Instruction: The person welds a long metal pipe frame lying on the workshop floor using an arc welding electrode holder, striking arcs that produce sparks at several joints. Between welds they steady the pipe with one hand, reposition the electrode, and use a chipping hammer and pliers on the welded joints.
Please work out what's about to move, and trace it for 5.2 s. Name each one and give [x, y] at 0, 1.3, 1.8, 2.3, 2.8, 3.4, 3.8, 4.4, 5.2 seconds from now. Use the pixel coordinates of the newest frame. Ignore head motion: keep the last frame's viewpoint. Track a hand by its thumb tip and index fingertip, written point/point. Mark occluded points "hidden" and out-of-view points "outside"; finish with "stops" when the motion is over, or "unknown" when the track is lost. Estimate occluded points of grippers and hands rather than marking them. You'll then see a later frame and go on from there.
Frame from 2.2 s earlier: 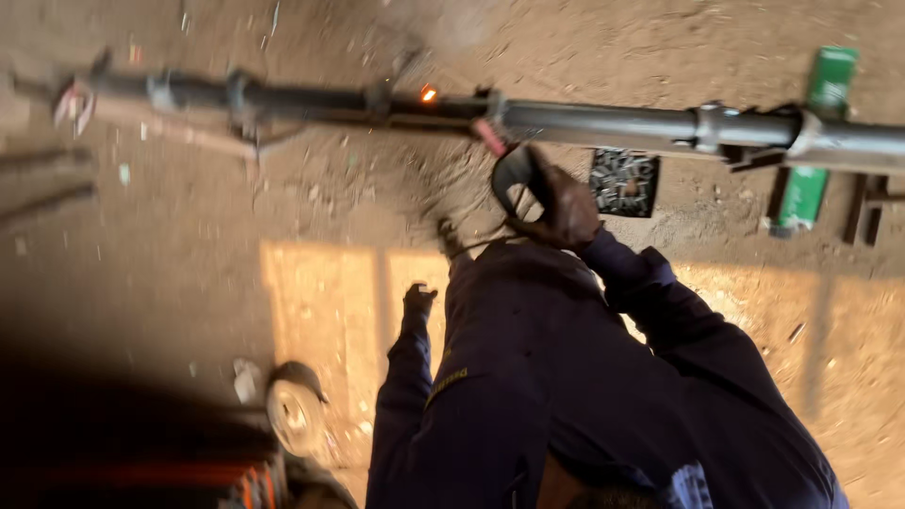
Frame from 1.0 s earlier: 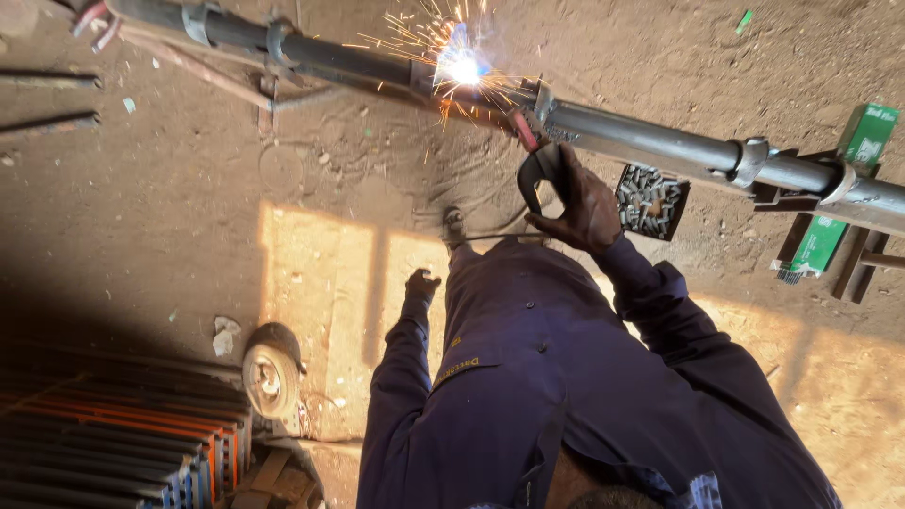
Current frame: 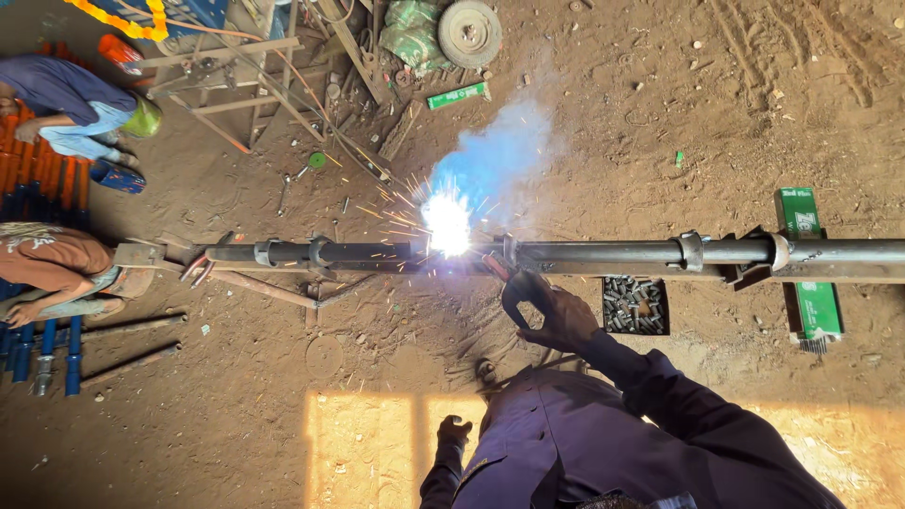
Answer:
electrode holder with red jaws: [519, 287] [519, 288] [518, 285] [516, 289] [516, 287] [535, 292] [560, 317] [665, 438] outside
welding cable: [537, 366] [551, 366] [552, 363] [550, 365] [552, 364] [512, 364] [507, 367] [563, 458] [532, 410]
left hand: [479, 412]/[465, 408] [480, 415]/[466, 411] [478, 414]/[465, 410] [479, 416]/[465, 412] [478, 415]/[465, 410] [458, 385]/[443, 378] [421, 302]/[406, 272] [460, 276]/[460, 232] [619, 323]/[638, 312]
right hand: [522, 336]/[529, 269] [521, 332]/[533, 268] [521, 331]/[532, 265] [521, 332]/[534, 267] [521, 332]/[536, 271] [531, 336]/[552, 278] [543, 360]/[582, 308] [619, 447]/[682, 438] outside

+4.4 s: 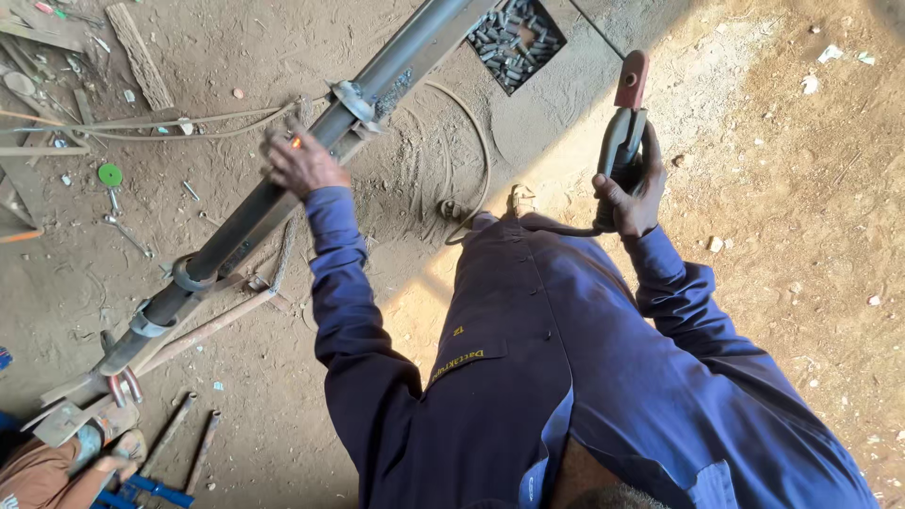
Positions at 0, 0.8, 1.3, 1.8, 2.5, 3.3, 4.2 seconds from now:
electrode holder with red jaws: [624, 134] [672, 184] [614, 148] [471, 196] [416, 251] [397, 261] [384, 274]
welding cable: [554, 229] [501, 214] [473, 206] [417, 243] [370, 276] [360, 286] [353, 293]
small metal lug: hidden hidden [446, 132] [230, 289] [184, 273] [191, 269] [195, 271]
left hand: [337, 158]/[288, 116] [514, 60]/[522, 31] [450, 132]/[445, 122] [229, 287]/[220, 284] [191, 289]/[170, 284] [194, 275]/[189, 278] [195, 279]/[187, 281]
right hand: [592, 179]/[638, 119] [650, 213]/[687, 165] [601, 183]/[624, 120] [463, 232]/[480, 169] [405, 289]/[430, 227] [391, 301]/[408, 238] [378, 316]/[395, 252]

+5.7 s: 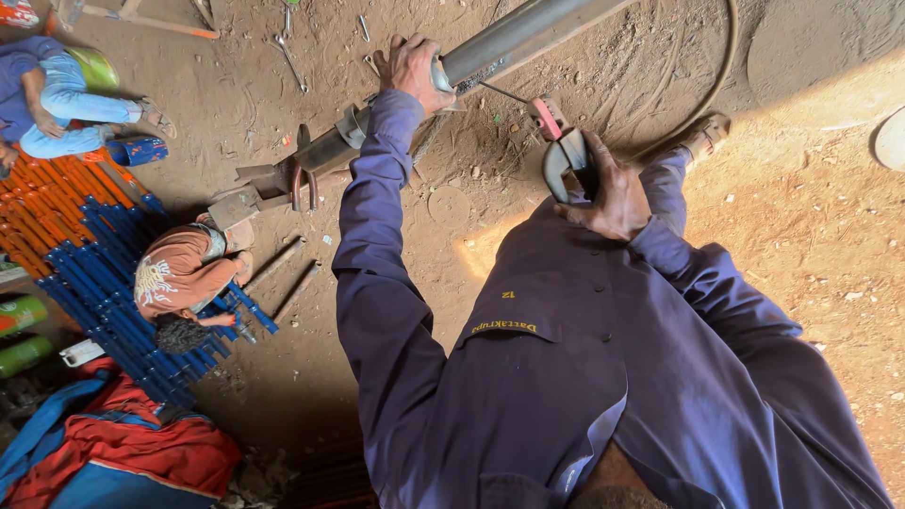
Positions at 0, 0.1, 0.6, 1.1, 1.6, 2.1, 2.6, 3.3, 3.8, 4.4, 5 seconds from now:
electrode holder with red jaws: [563, 153] [557, 153] [542, 158] [538, 157] [536, 156] [533, 156] [529, 156] [596, 141] [695, 65] outside outside
welding cable: [679, 130] [678, 130] [679, 132] [679, 133] [680, 136] [679, 137] [679, 140] [691, 119] [683, 166] [642, 158] [699, 100]
left hand: [451, 97]/[437, 52] [449, 97]/[436, 52] [445, 102]/[433, 57] [447, 101]/[434, 56] [450, 98]/[437, 56] [447, 100]/[432, 55] [437, 93]/[424, 67] [452, 108]/[419, 67] [510, 112]/[490, 77] [635, 166]/[628, 138] [607, 173]/[553, 160]
right hand: [560, 211]/[590, 129] [554, 210]/[584, 130] [537, 213]/[565, 132] [532, 211]/[562, 130] [531, 212]/[560, 132] [528, 211]/[558, 132] [524, 210]/[551, 129] [585, 197]/[624, 115] [686, 145]/[719, 41] [712, 14]/outside outside

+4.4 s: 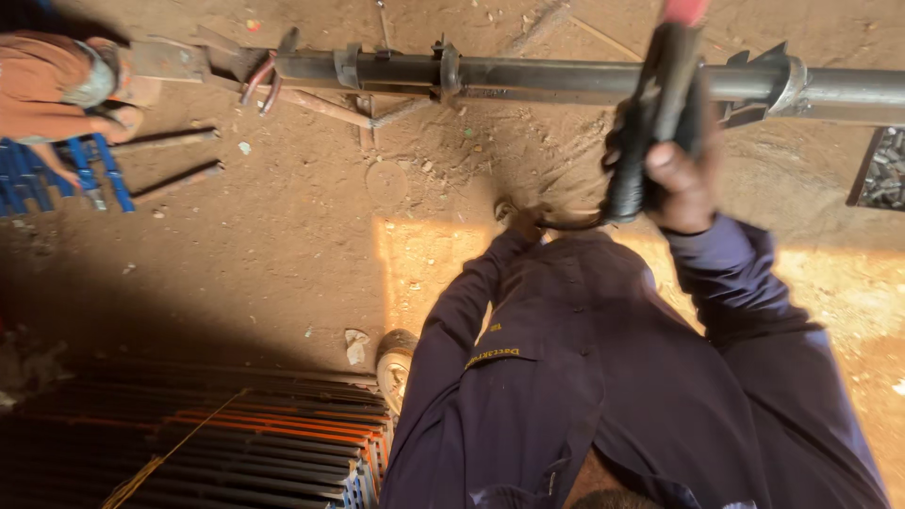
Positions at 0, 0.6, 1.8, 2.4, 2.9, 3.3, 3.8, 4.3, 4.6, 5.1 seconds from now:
electrode holder with red jaws: [655, 113] [625, 35] [585, 41] [584, 44] [577, 50] [544, 119] [513, 157] [504, 156] stops
welding cable: [563, 223] [616, 203] [614, 197] [614, 198] [585, 212] [524, 241] [492, 267] [480, 274] stops
left hand: [553, 227]/[559, 203] [533, 221]/[499, 189] [541, 241]/[503, 217] [541, 241]/[505, 217] [519, 242]/[484, 215] [474, 247]/[444, 223] [458, 265]/[434, 236] [453, 277]/[430, 246] stops
right hand: [648, 155]/[670, 62] [624, 55]/[613, 14] [583, 60]/[565, 34] [583, 61]/[564, 38] [573, 90]/[578, 29] [528, 179]/[573, 94] [492, 207]/[544, 138] [478, 204]/[534, 139] stops

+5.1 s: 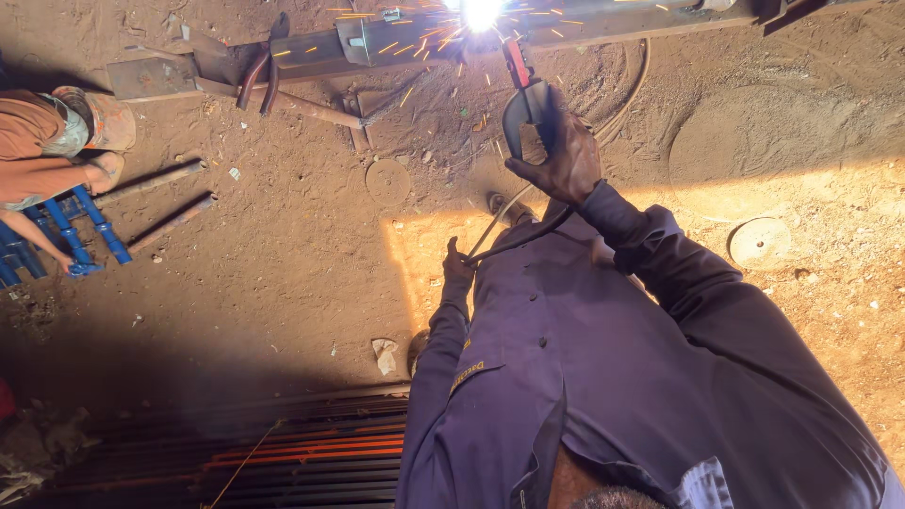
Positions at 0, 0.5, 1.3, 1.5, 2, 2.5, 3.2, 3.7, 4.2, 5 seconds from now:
electrode holder with red jaws: [529, 107] [527, 110] [525, 110] [525, 111] [544, 106] [553, 108] [541, 95] stops
welding cable: [516, 243] [516, 246] [515, 247] [514, 247] [519, 248] [527, 248] [536, 244] stops
left hand: [481, 254]/[453, 225] [480, 257]/[455, 228] [480, 260]/[454, 230] [478, 262]/[454, 231] [483, 260]/[459, 231] [482, 254]/[461, 224] [491, 267]/[463, 238] [492, 268]/[463, 240] [492, 266]/[466, 237] [491, 261]/[465, 232]
right hand: [510, 166]/[558, 81] [508, 167]/[553, 82] [506, 166]/[549, 85] [505, 166]/[550, 85] [522, 162]/[576, 82] [533, 165]/[584, 83] [528, 152]/[570, 63] [523, 154]/[561, 67] stops

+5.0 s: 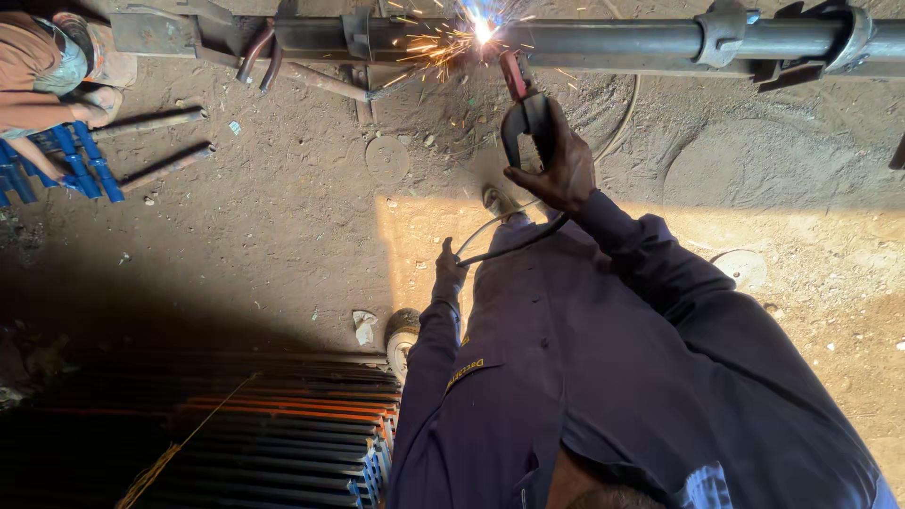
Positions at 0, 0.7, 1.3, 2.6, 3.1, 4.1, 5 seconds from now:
electrode holder with red jaws: [526, 119] [569, 100] [577, 108] [459, 78] stops
welding cable: [515, 247] [521, 233] [513, 160] [437, 151] stops
left hand: [472, 258]/[451, 227] [484, 236]/[456, 208] [400, 92]/[370, 63] [437, 223]/[419, 216] stops
right hand: [510, 172]/[553, 96] [545, 148]/[592, 76] [540, 165]/[605, 86] [464, 135]/[462, 44] stops

